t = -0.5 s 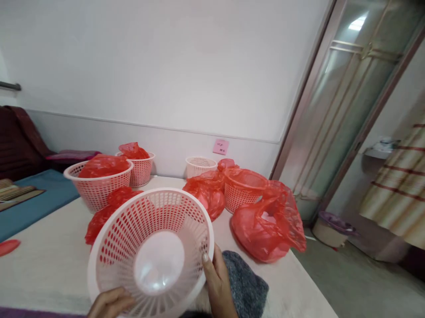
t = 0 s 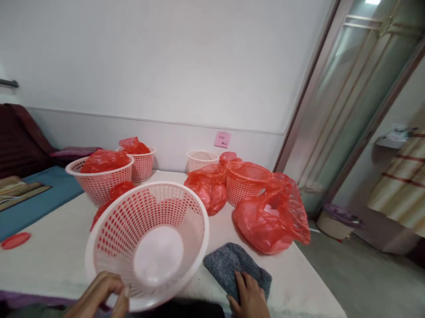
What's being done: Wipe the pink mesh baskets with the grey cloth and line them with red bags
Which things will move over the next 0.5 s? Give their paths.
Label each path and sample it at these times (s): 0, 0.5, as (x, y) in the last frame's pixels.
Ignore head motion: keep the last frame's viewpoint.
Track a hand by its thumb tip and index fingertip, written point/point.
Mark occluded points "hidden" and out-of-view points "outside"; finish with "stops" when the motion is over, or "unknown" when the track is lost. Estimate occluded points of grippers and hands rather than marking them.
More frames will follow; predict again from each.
large pink mesh basket: (163, 249) (174, 254)
grey cloth: (236, 269) (256, 253)
right hand: (235, 295)/(234, 273) (259, 249)/(257, 247)

